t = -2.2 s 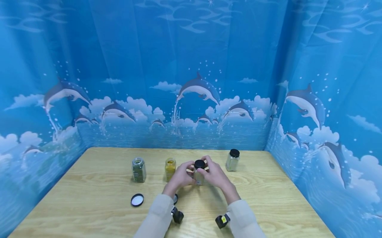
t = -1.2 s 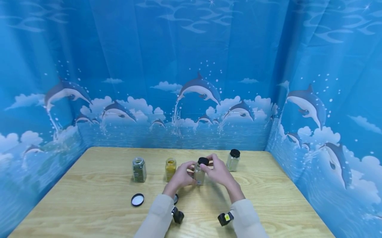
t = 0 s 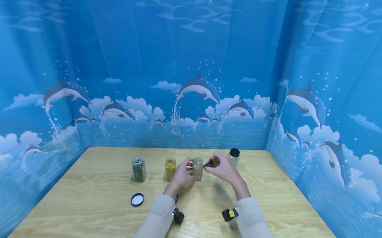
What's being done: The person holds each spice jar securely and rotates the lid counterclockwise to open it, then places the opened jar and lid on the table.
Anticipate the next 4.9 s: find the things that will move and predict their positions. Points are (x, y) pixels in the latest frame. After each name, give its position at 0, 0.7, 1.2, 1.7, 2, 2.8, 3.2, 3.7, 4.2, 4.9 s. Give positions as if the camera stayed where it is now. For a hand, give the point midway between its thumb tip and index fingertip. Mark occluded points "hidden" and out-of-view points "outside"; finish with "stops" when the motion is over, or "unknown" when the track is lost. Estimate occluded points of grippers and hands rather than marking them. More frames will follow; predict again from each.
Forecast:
black screw lid with white lining: (208, 164) (203, 184) (200, 189) (197, 190) stops
left hand: (195, 170) (194, 168) (194, 166) (193, 165) (193, 165) (193, 162) (196, 154) (216, 153) (229, 155) (233, 161)
right hand: (207, 166) (201, 186) (197, 192) (194, 193) (193, 193) (195, 189) (207, 179) (232, 172) (242, 170) (244, 169)

